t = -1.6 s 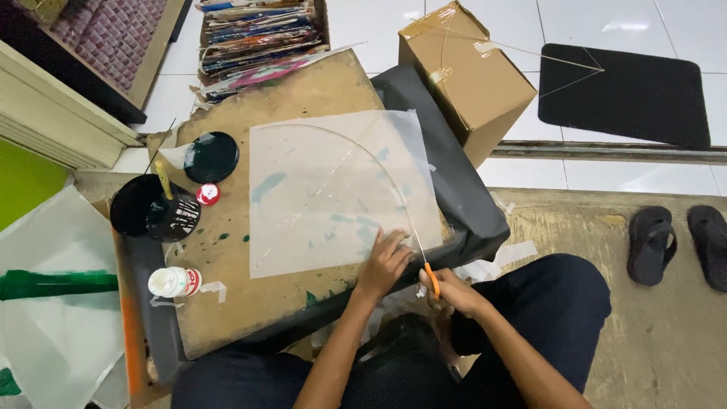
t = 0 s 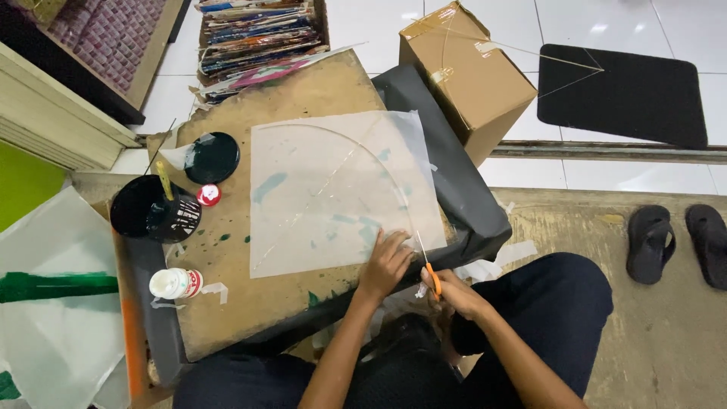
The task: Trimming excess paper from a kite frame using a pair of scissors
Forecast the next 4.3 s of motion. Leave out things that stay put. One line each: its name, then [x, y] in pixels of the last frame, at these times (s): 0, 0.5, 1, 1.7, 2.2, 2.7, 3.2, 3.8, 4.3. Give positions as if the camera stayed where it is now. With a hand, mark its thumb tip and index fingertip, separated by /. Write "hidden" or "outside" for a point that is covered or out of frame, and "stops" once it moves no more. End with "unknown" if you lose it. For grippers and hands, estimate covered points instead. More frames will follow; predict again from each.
left hand: [414, 254]/[413, 251] [413, 254]/[412, 251] [413, 255]/[411, 253] [407, 252]/[407, 246] [399, 248]/[402, 241] [394, 246]/[400, 239] [393, 243]/[399, 237] [398, 247]/[401, 241] [413, 258]/[408, 249]
right hand: [415, 274]/[429, 297] [416, 274]/[432, 297] [413, 273]/[431, 298] [415, 276]/[431, 298] [418, 271]/[421, 282] [416, 272]/[418, 287] [422, 267]/[426, 287] stops

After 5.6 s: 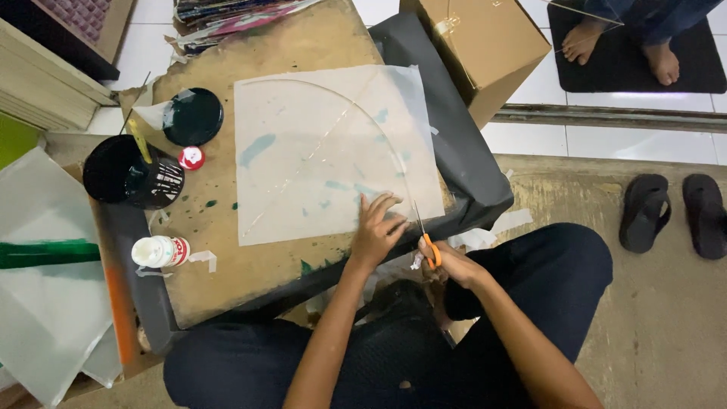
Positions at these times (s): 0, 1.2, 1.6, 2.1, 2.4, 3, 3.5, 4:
left hand: [407, 223]/[405, 221] [408, 222]/[406, 221] [402, 214]/[403, 210] [400, 213]/[400, 207] [400, 212]/[401, 206] [405, 222]/[404, 214] stops

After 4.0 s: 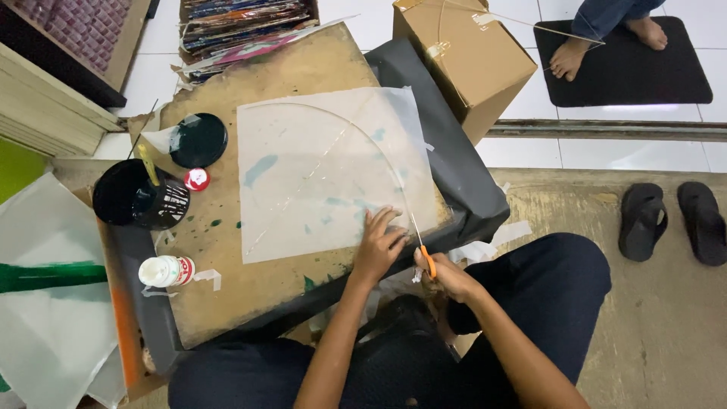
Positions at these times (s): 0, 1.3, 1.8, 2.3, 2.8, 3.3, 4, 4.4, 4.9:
left hand: [407, 237]/[406, 232] [407, 236]/[405, 231] [387, 224]/[396, 214] stops

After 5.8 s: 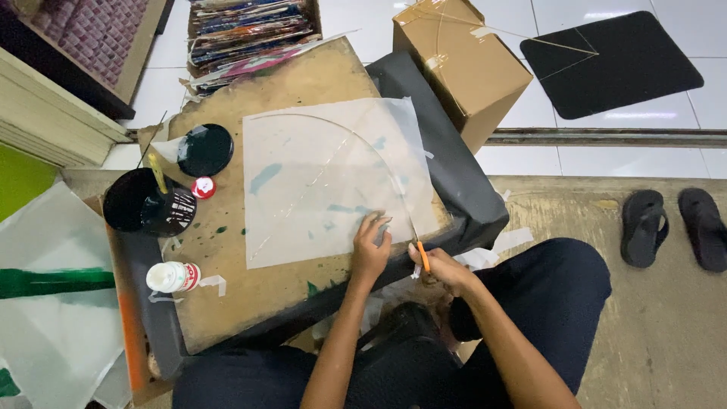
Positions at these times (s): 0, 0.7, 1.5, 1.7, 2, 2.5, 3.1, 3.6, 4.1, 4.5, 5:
orange-handled scissors: [420, 245] [420, 242] [416, 231] stops
left hand: [386, 229]/[391, 218] [385, 229]/[389, 219] [378, 220]/[380, 206] stops
right hand: [405, 249]/[417, 277] [405, 245]/[418, 271] [401, 232]/[410, 258] [403, 237]/[416, 262] [401, 238]/[416, 264] [402, 238]/[409, 254] [400, 230]/[410, 255] [398, 230]/[409, 252] [399, 227]/[409, 251] [400, 229]/[411, 254] [393, 217]/[406, 246]

